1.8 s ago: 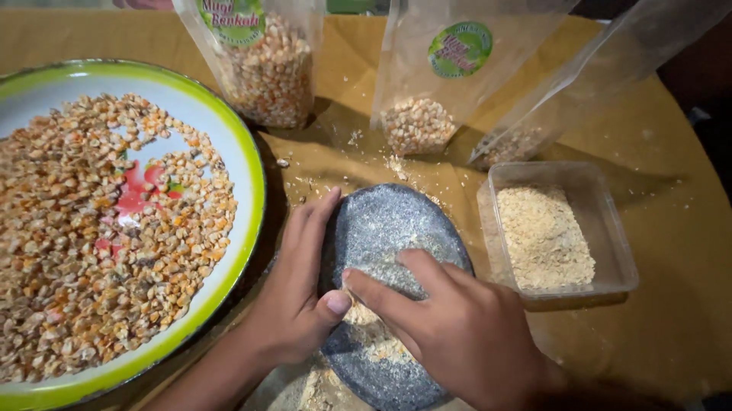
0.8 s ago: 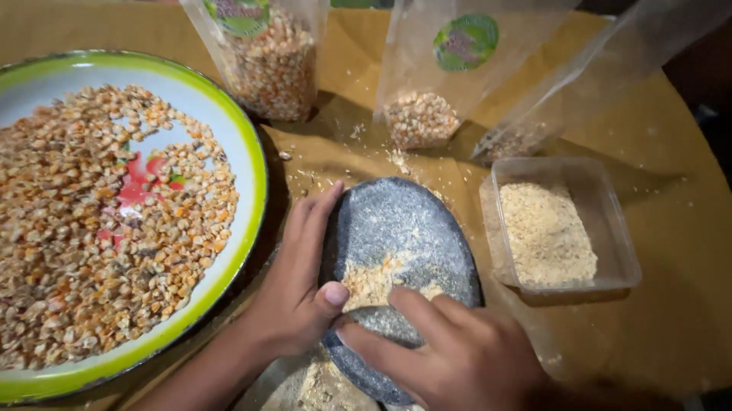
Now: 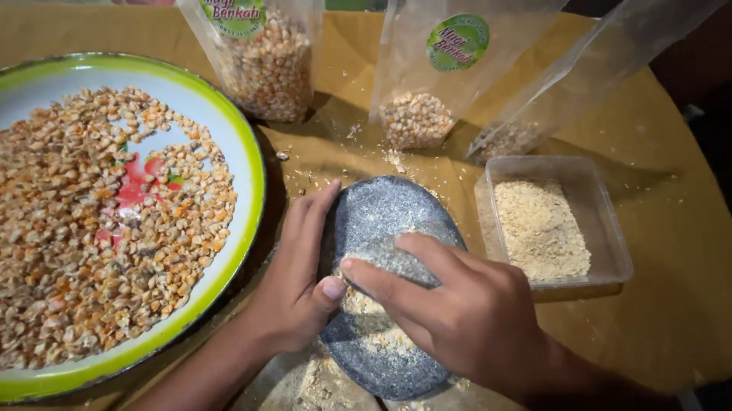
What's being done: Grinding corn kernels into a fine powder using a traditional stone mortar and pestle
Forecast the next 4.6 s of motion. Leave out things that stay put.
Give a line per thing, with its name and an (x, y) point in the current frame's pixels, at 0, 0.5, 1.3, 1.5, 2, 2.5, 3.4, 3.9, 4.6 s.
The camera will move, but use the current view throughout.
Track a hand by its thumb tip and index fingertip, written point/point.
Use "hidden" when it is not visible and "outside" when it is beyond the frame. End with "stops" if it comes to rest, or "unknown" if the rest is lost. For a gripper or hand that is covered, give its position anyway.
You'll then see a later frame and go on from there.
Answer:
oval grey pestle stone: (391, 267) (412, 216) (374, 265) (379, 257) (399, 226) (380, 258) (398, 251) (393, 254) (385, 258)
right hand: (381, 284)/(353, 270) (395, 235)/(385, 204) (359, 276)/(337, 264) (361, 270)/(345, 256) (388, 233)/(401, 187) (361, 273)/(371, 234) (374, 276)/(384, 233) (370, 269)/(367, 244) (364, 277)/(363, 251)

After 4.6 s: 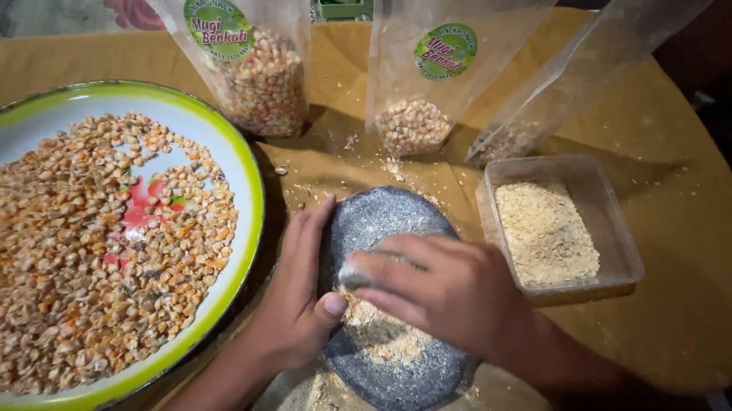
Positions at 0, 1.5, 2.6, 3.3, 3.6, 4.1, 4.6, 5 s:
oval grey pestle stone: (380, 271) (379, 304) (381, 301) (382, 296) (376, 320) (392, 328) (392, 327) (393, 299)
right hand: (360, 291)/(357, 265) (348, 323)/(342, 289) (350, 327)/(347, 295) (351, 320)/(353, 282) (346, 356)/(345, 309) (372, 365)/(376, 326) (364, 368)/(380, 318) (360, 329)/(377, 284)

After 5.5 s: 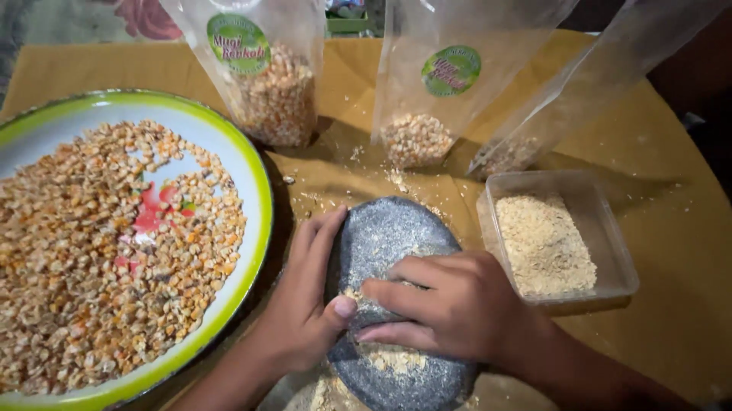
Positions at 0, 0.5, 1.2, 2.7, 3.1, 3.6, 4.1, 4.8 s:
oval grey pestle stone: (387, 308) (395, 235) (418, 234) stops
clear plastic tub of ground corn: (558, 237) (558, 237) (553, 233) (540, 259) stops
right hand: (360, 343)/(367, 292) (383, 236)/(394, 195) (495, 252)/(503, 226) (359, 317)/(388, 327) (361, 322)/(378, 330) (400, 279)/(441, 314) (530, 236)/(557, 272) (445, 307)/(485, 320)

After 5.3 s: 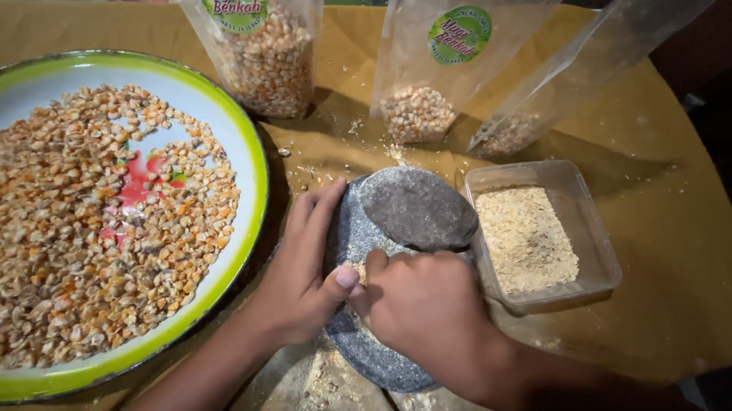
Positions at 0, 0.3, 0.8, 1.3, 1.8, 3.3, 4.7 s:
right hand: (354, 277)/(385, 278) (362, 295)/(366, 303) (355, 302)/(375, 305) (432, 254)/(447, 293) (547, 220)/(564, 246) (354, 324)/(383, 332) (519, 215)/(541, 237)

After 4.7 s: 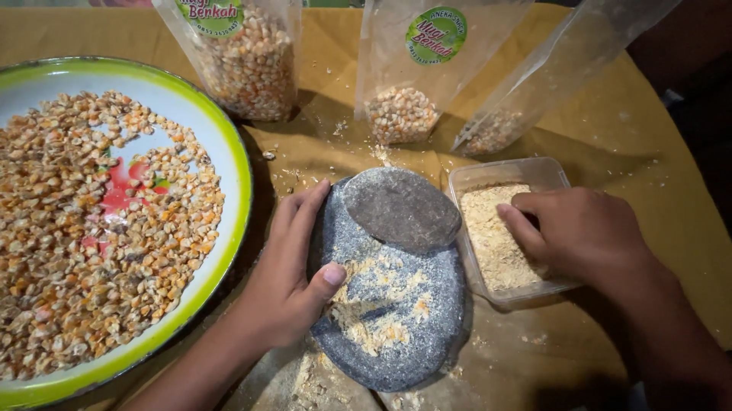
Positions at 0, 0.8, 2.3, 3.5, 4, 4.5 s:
left hand: (336, 270)/(329, 184) (286, 269)/(326, 185) (302, 270)/(325, 183) (311, 262)/(331, 184) stops
right hand: (503, 212)/(526, 234) (326, 270)/(356, 264) (346, 336)/(377, 329) (484, 271)/(529, 261) (339, 351)/(399, 331) (341, 356)/(380, 350)

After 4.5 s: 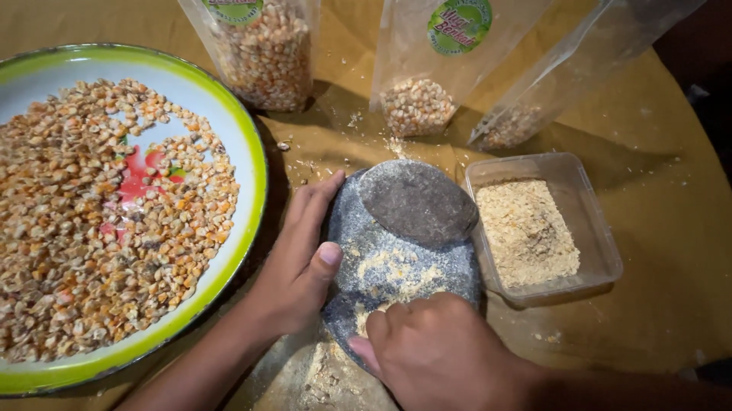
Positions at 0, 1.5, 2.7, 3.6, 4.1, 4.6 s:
left hand: (329, 250)/(344, 174) (335, 249)/(344, 173) (343, 243)/(346, 173) stops
right hand: (354, 348)/(393, 343) (423, 287)/(464, 283) (380, 315)/(389, 328) (521, 211)/(546, 225) (351, 311)/(395, 300) (376, 321)/(375, 320)

